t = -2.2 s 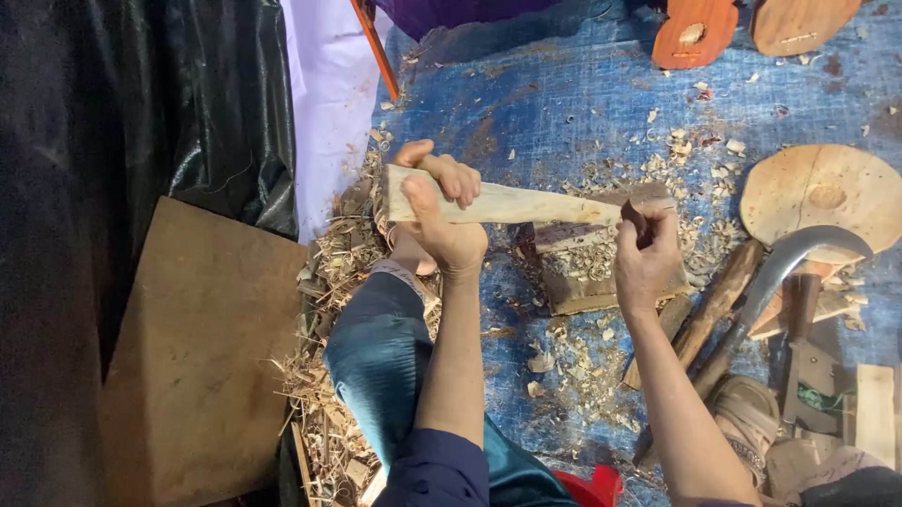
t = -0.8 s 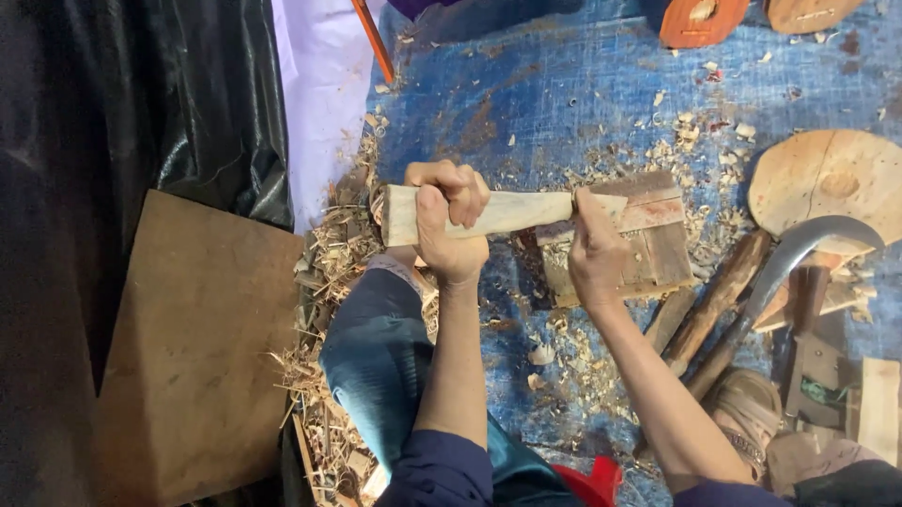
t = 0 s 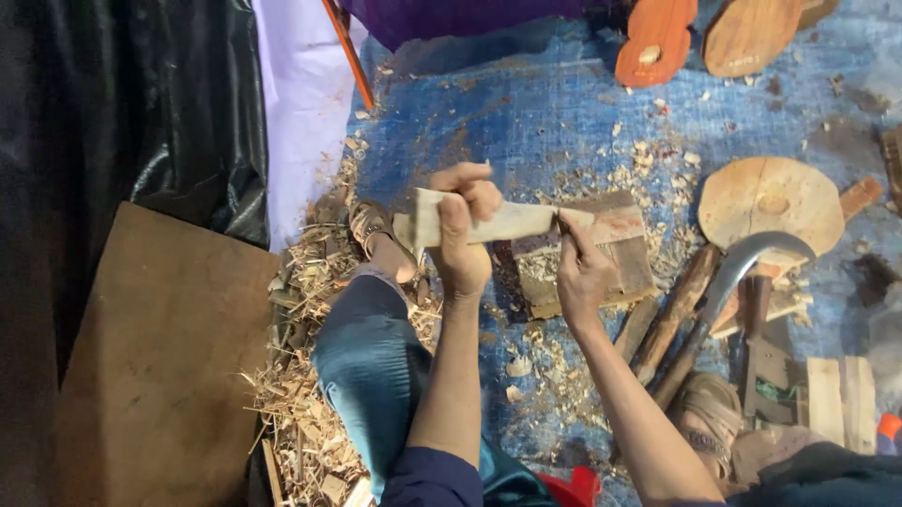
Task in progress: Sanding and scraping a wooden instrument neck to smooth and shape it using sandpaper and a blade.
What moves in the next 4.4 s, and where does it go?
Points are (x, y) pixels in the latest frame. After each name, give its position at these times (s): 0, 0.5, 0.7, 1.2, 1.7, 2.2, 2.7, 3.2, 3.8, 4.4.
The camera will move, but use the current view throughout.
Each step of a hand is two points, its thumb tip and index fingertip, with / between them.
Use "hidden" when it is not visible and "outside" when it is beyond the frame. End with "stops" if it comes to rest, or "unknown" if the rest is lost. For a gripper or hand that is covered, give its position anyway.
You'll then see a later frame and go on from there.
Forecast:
pale tapered wooden instrument neck: (507, 220) (497, 223) (487, 218) (499, 215) (474, 209) (483, 207) (478, 206) (472, 206) stops
small brown sandpaper piece: (560, 221) (520, 219) (499, 221) (526, 211) (563, 215) (548, 214) (566, 217) (597, 222) stops
left hand: (446, 197)/(484, 173) (458, 219)/(488, 148) (473, 248)/(509, 149) (433, 201)/(438, 144) (393, 197)/(429, 173) (399, 197)/(436, 174) (396, 196)/(430, 174) (398, 197)/(430, 175) (393, 198)/(424, 177) (394, 197)/(421, 175)
right hand: (569, 237)/(559, 216) (529, 238)/(519, 209) (514, 233)/(498, 203) (532, 221)/(523, 194) (570, 225)/(562, 204) (564, 221)/(554, 198) (571, 224)/(563, 201) (603, 227)/(594, 206) (602, 230)/(595, 215) (595, 234)/(589, 216)

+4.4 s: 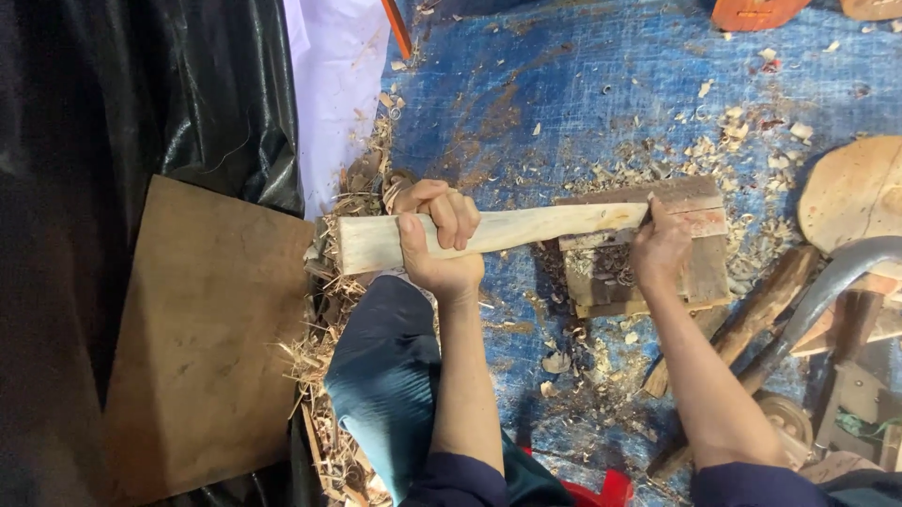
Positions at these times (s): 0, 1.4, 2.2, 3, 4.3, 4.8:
small brown sandpaper piece: (648, 213) (643, 210) (647, 209) (655, 212) (625, 208) (626, 207)
left hand: (405, 214)/(437, 185) (395, 210)/(427, 184) (397, 212)/(430, 190) (403, 216)/(437, 193) (393, 208)/(428, 184) (382, 212)/(416, 194)
right hand: (651, 222)/(645, 200) (649, 219)/(643, 197) (648, 221)/(644, 197) (657, 217)/(647, 194) (626, 227)/(621, 193) (632, 226)/(625, 194)

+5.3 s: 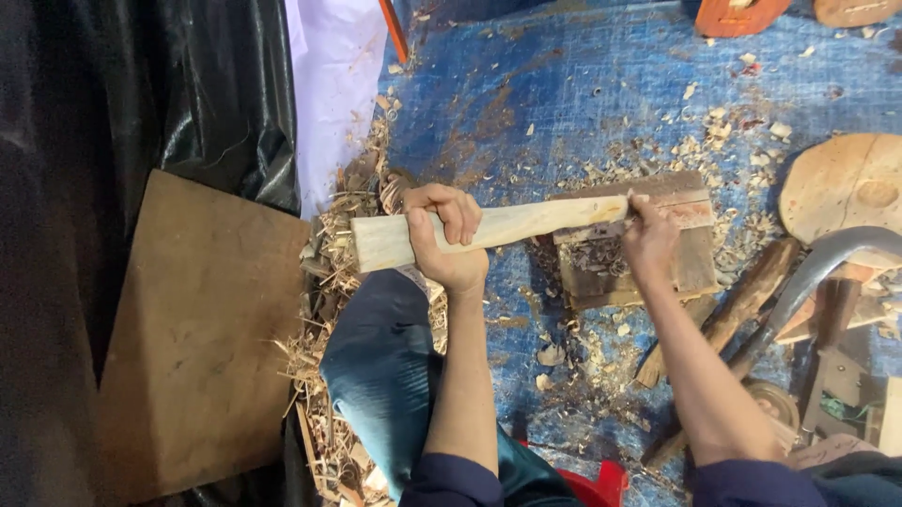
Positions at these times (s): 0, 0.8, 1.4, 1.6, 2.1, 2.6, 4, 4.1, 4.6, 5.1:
pale tapered wooden instrument neck: (493, 225) (515, 223) (510, 222) (505, 221) stops
small brown sandpaper piece: (630, 207) (543, 212) (557, 213) (609, 205) (612, 207) (604, 209) (655, 204) stops
left hand: (414, 205)/(448, 193) (425, 213)/(477, 191) (410, 211)/(459, 187) (409, 212)/(458, 185) (410, 214)/(458, 189) (401, 215)/(445, 190) (410, 211)/(457, 186) (408, 211)/(453, 188) (407, 211)/(453, 184) (411, 213)/(460, 186)
right hand: (639, 218)/(627, 199) (560, 225)/(547, 198) (563, 227)/(556, 193) (612, 227)/(612, 189) (612, 232)/(614, 185) (606, 231)/(607, 189) (643, 230)/(658, 182) (639, 233)/(655, 186) (629, 236)/(645, 193) (634, 228)/(651, 185)

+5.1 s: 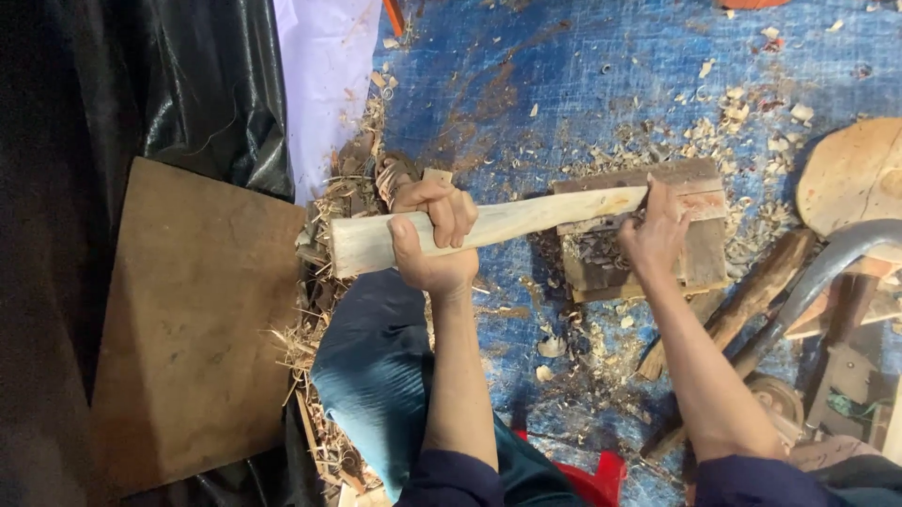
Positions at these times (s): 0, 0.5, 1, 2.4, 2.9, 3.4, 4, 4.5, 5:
pale tapered wooden instrument neck: (490, 224) (492, 222) (489, 227) (523, 282) (557, 244) (529, 238) (521, 229) (510, 228) (494, 221)
small brown sandpaper piece: (647, 197) (651, 196) (644, 204) (645, 255) (594, 223) (554, 218) (579, 209) (561, 215) (511, 207)
left hand: (395, 217)/(448, 188) (397, 212)/(446, 187) (394, 214)/(439, 189) (409, 226)/(413, 184) (510, 233)/(514, 167) (470, 191)/(496, 180) (411, 204)/(423, 162) (360, 216)/(411, 190) (386, 179)/(412, 81)
right hand: (632, 222)/(650, 178) (638, 213)/(648, 186) (625, 220)/(636, 187) (642, 258)/(653, 259) (606, 220)/(602, 187) (536, 254)/(557, 205) (558, 251)/(583, 208) (536, 263)/(558, 210) (496, 264)/(510, 202)

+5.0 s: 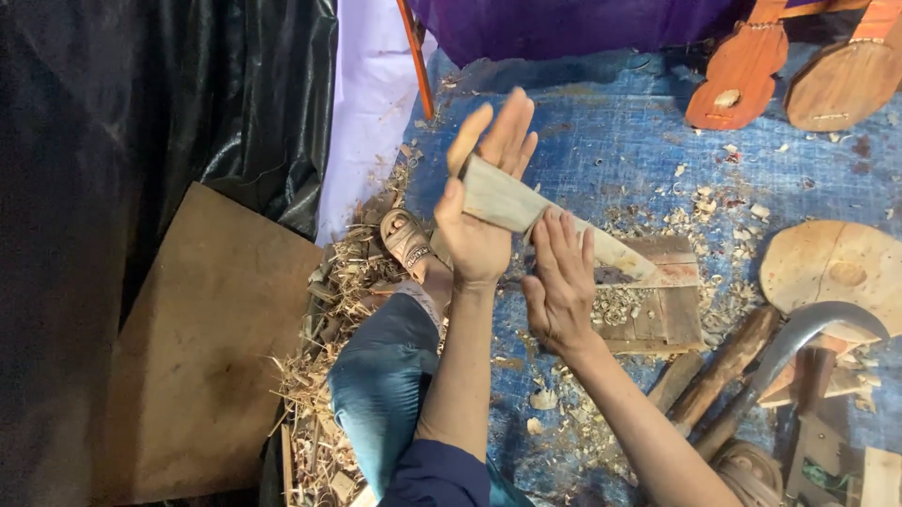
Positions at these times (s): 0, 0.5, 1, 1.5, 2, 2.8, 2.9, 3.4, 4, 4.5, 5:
pale tapered wooden instrument neck: (536, 218) (530, 224) (553, 223) (547, 215) (540, 214) (534, 215) (533, 214) (534, 215) (524, 218) (512, 222) (506, 221)
small brown sandpaper piece: (540, 225) (528, 214) (596, 236) (611, 243) (617, 247) (650, 267) (650, 266) (655, 265) (632, 261) (631, 259) (639, 264)
left hand: (457, 178)/(488, 110) (476, 192)/(501, 108) (441, 181)/(480, 110) (415, 179)/(446, 113) (407, 181)/(432, 116) (396, 188)/(429, 125) (397, 187)/(428, 126) (399, 191)/(430, 129) (393, 204)/(409, 151) (387, 178)/(387, 172) (387, 177)/(379, 173)
right hand: (523, 272)/(539, 222) (509, 268)/(527, 200) (580, 257)/(603, 220) (591, 264)/(616, 230) (604, 263)/(622, 232) (646, 269)/(656, 255) (643, 274)/(657, 259) (647, 266)/(662, 253) (631, 262)/(637, 247) (641, 257)/(629, 245) (637, 275)/(634, 260)

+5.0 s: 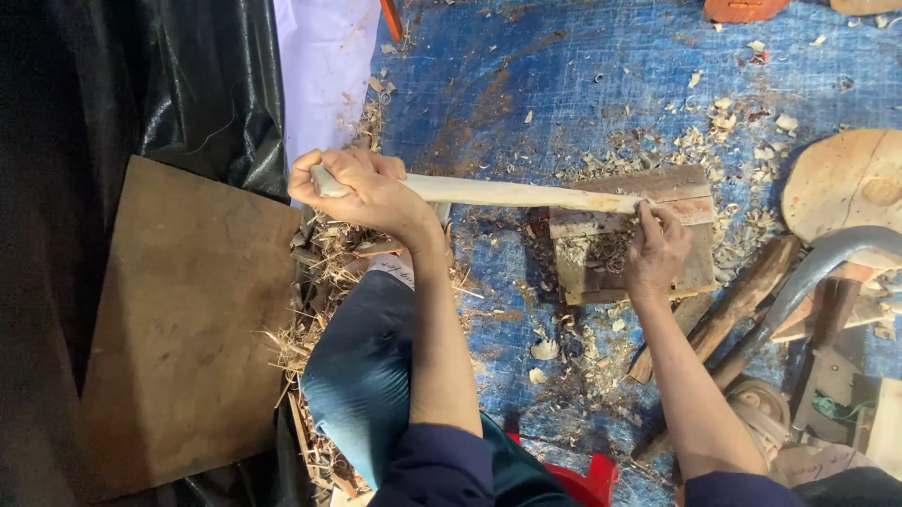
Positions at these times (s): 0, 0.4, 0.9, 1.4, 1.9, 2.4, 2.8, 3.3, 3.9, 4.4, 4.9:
pale tapered wooden instrument neck: (475, 192) (480, 190) (480, 192) (482, 193) (482, 194) (483, 196) (498, 194) (499, 203) (489, 215) (528, 217) (549, 234)
small brown sandpaper piece: (641, 207) (647, 204) (654, 203) (657, 204) (654, 204) (648, 203) (596, 205) (550, 199) (475, 202) (429, 171) (429, 186)
left hand: (321, 155)/(312, 150) (323, 156)/(310, 150) (321, 159)/(307, 153) (320, 160)/(312, 155) (321, 161)/(306, 156) (323, 165)/(309, 159) (350, 152)/(337, 136) (368, 168)/(361, 151) (363, 234)/(389, 167) (399, 197)/(438, 164) (397, 202)/(450, 129)
right hand: (639, 219)/(636, 203) (650, 219)/(645, 203) (659, 216)/(652, 200) (663, 217)/(651, 201) (657, 215)/(650, 200) (657, 214)/(645, 201) (599, 214)/(586, 197) (534, 231)/(547, 185) (469, 271)/(471, 195) (439, 228)/(430, 158) (437, 249)/(429, 178)

